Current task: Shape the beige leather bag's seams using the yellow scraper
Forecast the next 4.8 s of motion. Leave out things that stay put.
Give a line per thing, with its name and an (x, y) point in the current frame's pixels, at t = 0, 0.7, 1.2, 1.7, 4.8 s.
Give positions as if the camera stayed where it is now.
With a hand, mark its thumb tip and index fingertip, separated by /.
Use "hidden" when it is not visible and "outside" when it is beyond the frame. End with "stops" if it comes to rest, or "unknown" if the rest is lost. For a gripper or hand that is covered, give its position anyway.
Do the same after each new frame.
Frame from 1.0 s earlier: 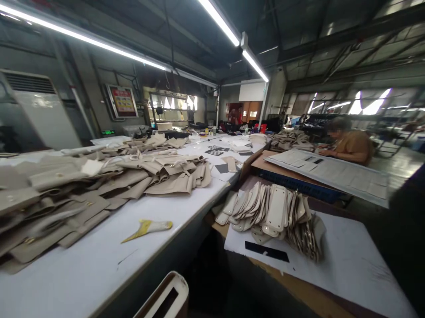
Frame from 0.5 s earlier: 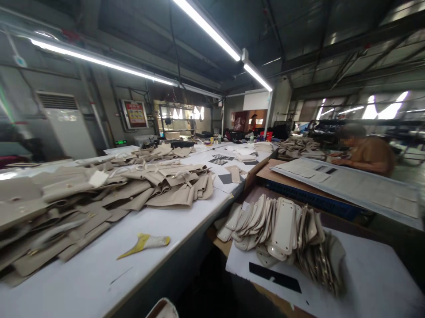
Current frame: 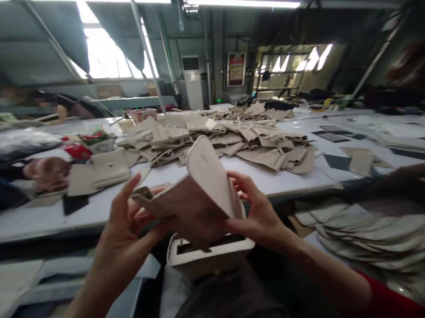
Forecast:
beige leather bag shell: (210, 258) (210, 258) (196, 266) (198, 264) (195, 257)
bag lining insert with white base: (196, 196) (209, 222) (198, 232) (204, 236) (204, 242)
left hand: (167, 220)/(140, 182) (184, 243)/(183, 236) (160, 247)/(167, 237) (159, 253)/(174, 238) unknown
right hand: (220, 224)/(225, 176) (226, 229)/(221, 202) (215, 243)/(201, 215) (215, 249)/(202, 227) (184, 258)/(178, 258)

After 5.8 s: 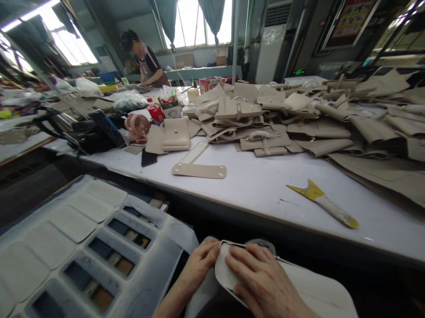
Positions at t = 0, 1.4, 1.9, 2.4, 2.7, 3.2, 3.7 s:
beige leather bag shell: (262, 284) (267, 291) (266, 287) (268, 291) (272, 290) (279, 289) (277, 293)
bag lining insert with white base: (282, 283) (288, 290) (285, 286) (288, 290) (289, 288) (292, 287) (291, 292)
left hand: (221, 248)/(228, 249) (213, 255)/(229, 250) (217, 255)/(230, 247) (222, 257)/(230, 246) (222, 257)/(231, 247) (227, 253)/(234, 245) (223, 255)/(227, 240)
right hand: (241, 284)/(225, 262) (236, 285)/(227, 278) (229, 300)/(221, 279) (237, 289)/(224, 284) (231, 296)/(221, 274) (237, 288)/(224, 269) (235, 288)/(226, 282)

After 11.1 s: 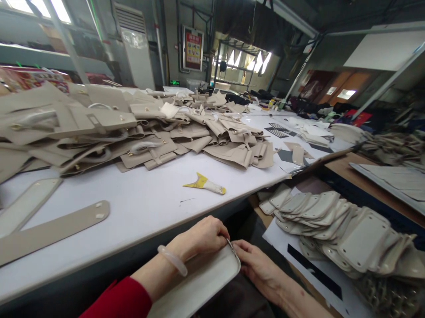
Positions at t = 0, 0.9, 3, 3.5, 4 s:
beige leather bag shell: (196, 283) (182, 288) (193, 277) (191, 280) (186, 292)
bag lining insert with white base: (199, 283) (189, 285) (202, 276) (196, 279) (186, 294)
left hand: (222, 241)/(231, 245) (177, 264)/(195, 243) (204, 255)/(211, 247) (202, 264)/(214, 246) (204, 280)/(213, 252)
right hand: (233, 246)/(231, 253) (216, 252)/(223, 261) unknown

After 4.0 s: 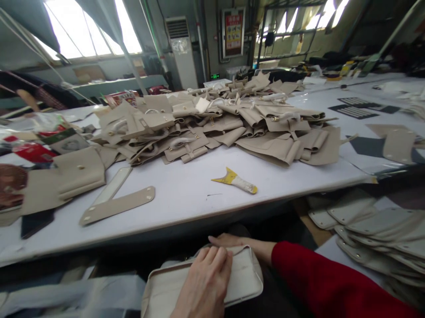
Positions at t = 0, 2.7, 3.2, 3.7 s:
beige leather bag shell: (203, 283) (209, 277) (196, 264) (194, 267)
left hand: (218, 281)/(232, 256) (182, 252)/(178, 266) (168, 273)/(174, 272) (172, 269)/(178, 261)
right hand: (207, 232)/(211, 235) (176, 269)/(170, 259) (215, 257)/(208, 259) unknown

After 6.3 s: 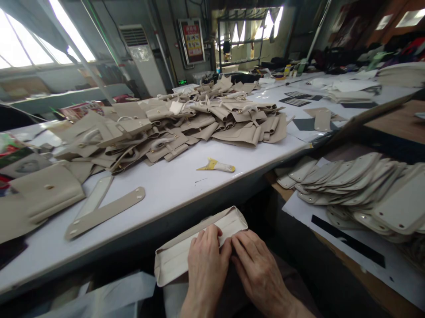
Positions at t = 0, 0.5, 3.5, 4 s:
beige leather bag shell: (199, 237) (199, 237) (195, 234) (200, 224)
bag lining insert with white base: (199, 247) (199, 246) (205, 243) (209, 234)
left hand: (223, 239)/(222, 242) (210, 250)/(212, 255) (229, 184)/(239, 198) (250, 195)/(249, 229)
right hand: (240, 256)/(232, 239) (226, 263)/(219, 245) unknown

